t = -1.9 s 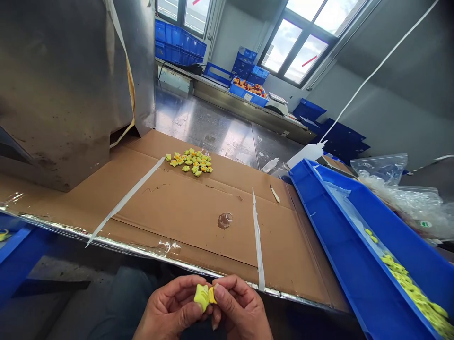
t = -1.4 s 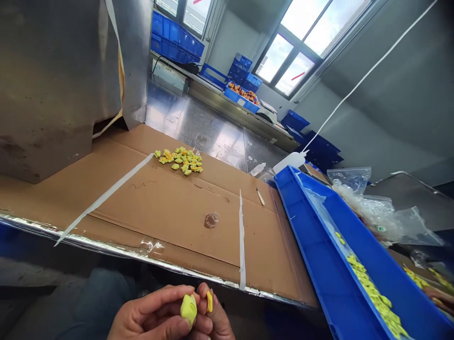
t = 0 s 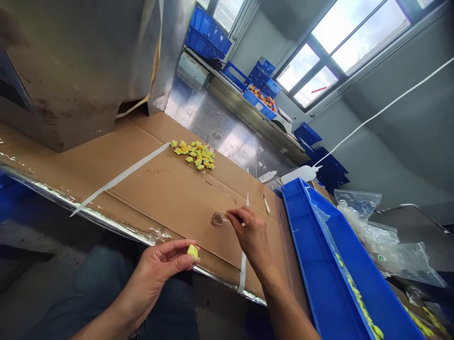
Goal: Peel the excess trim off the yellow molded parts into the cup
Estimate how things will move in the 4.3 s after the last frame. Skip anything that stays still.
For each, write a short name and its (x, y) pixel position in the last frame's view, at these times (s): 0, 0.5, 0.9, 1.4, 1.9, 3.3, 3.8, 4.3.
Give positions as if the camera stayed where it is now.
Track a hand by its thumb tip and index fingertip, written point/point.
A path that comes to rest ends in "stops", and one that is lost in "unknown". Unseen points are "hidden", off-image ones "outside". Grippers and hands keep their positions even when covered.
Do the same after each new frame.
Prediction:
yellow-green molded star: (192, 252) (192, 253) (192, 252) (192, 253) (192, 252) (197, 274) (196, 276) (194, 285)
small orange-yellow plastic ring: (225, 215) (224, 215) (224, 215) (225, 217) (243, 224) (206, 269) (203, 272) hidden
left hand: (196, 252)/(198, 241) (194, 254)/(197, 242) (194, 253)/(197, 243) (194, 254)/(197, 243) (194, 252)/(195, 242) (201, 282)/(198, 264) (201, 284)/(197, 266) (202, 293)/(195, 276)
right hand: (229, 212)/(225, 215) (228, 211)/(224, 214) (228, 212)/(224, 215) (229, 213)/(226, 216) (247, 218)/(243, 220) (209, 266)/(206, 266) (206, 269)/(203, 269) (201, 275)/(197, 277)

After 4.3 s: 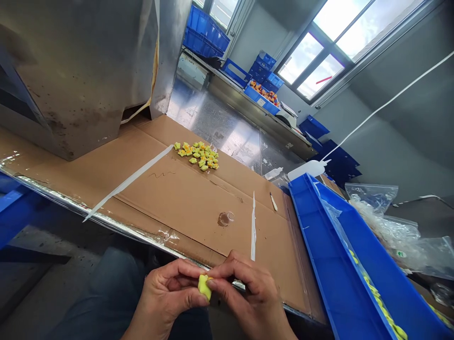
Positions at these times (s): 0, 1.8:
yellow-green molded star: (204, 286) (192, 277)
left hand: (212, 295)/(205, 278) (194, 280)/(194, 264)
right hand: (210, 277)/(207, 279) (237, 264)/(226, 266)

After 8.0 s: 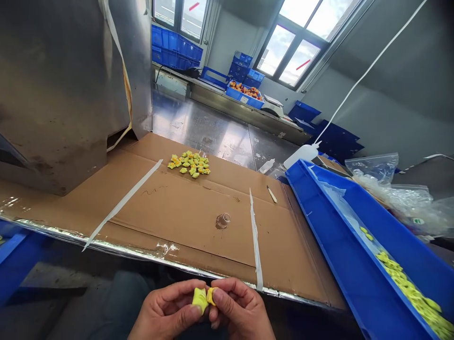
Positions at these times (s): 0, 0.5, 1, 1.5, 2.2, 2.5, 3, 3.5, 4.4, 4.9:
yellow-green molded star: (200, 299) (199, 303) (197, 309) (198, 309) (201, 309) (199, 302) (201, 302) (197, 293) stops
small orange-yellow plastic ring: (211, 296) (211, 302) (208, 307) (211, 304) (217, 304) (213, 302) (214, 300) (216, 290) (220, 295) (235, 247)
left hand: (202, 304)/(205, 285) (198, 304)/(200, 289) (197, 312)/(201, 297) (200, 311)/(200, 300) (205, 313)/(204, 297) (202, 303)/(204, 290) (202, 302)/(203, 290) (200, 294)/(201, 284) (204, 294)/(204, 285) (202, 290)/(201, 279)
right hand: (215, 291)/(212, 286) (214, 296)/(216, 294) (211, 299)/(212, 298) (215, 293)/(210, 297) (219, 292)/(216, 297) (217, 291)/(218, 294) (217, 290)/(216, 293) (221, 292)/(221, 289) (218, 295)/(224, 287) (235, 244)/(236, 242)

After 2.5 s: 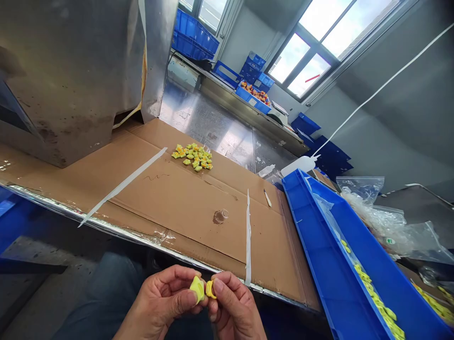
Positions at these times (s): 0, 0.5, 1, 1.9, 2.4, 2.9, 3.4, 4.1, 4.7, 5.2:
yellow-green molded star: (197, 288) (198, 288) (195, 280) (198, 281) (196, 279) hidden hidden (190, 280) stops
small orange-yellow plastic ring: (210, 289) (211, 288) (214, 279) (217, 284) (235, 241) (235, 215) (227, 212) stops
left hand: (201, 289)/(201, 278) (200, 288)/(200, 278) (198, 281)/(198, 272) (202, 281)/(201, 273) (200, 277)/(198, 268) unknown
right hand: (216, 280)/(214, 283) (216, 279)/(213, 282) (220, 281)/(217, 278) (216, 283)/(221, 277) (235, 239)/(235, 237) (236, 214)/(232, 213) (230, 210)/(227, 211) stops

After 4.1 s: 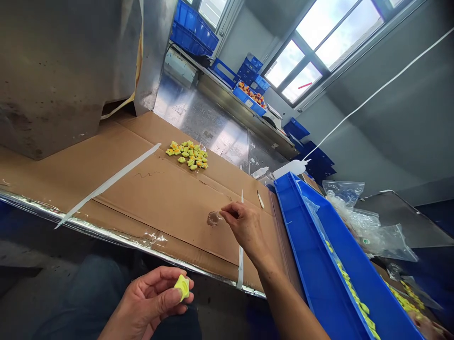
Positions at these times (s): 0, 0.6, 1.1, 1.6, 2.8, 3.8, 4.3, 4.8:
yellow-green molded star: (182, 287) (182, 287) (182, 287) (206, 265) (201, 280) (195, 282) (197, 292) hidden
small orange-yellow plastic ring: (221, 214) (221, 214) (223, 217) (248, 228) (210, 273) (205, 275) (208, 285) (199, 280)
left hand: (187, 285)/(186, 276) (186, 285)/(185, 278) (186, 285)/(184, 277) (212, 267)/(206, 255) (205, 284)/(200, 265) (201, 288)/(194, 274) (202, 301)/(195, 280) unknown
right hand: (224, 211)/(221, 215) (225, 212)/(222, 216) (225, 211)/(224, 214) (250, 224)/(249, 228) (206, 276)/(212, 274) (207, 278)/(201, 274) (205, 285)/(203, 288) (197, 284)/(194, 280)

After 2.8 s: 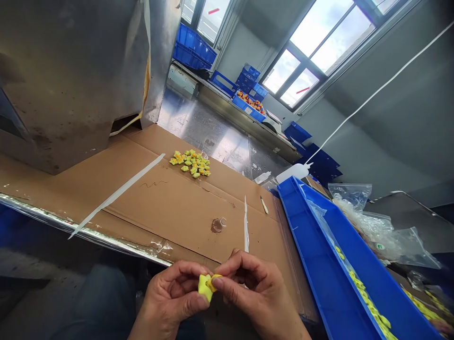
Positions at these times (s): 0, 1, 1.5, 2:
yellow-green molded star: (206, 287) (201, 289) (202, 299) hidden
small orange-yellow plastic ring: (214, 280) (210, 282) (213, 292) (204, 287)
left hand: (210, 291)/(205, 272) (206, 295)/(199, 281) (207, 308)/(200, 287) unknown
right hand: (211, 282)/(216, 280) (212, 284)/(206, 281) (210, 292)/(208, 296) (203, 291)/(199, 287)

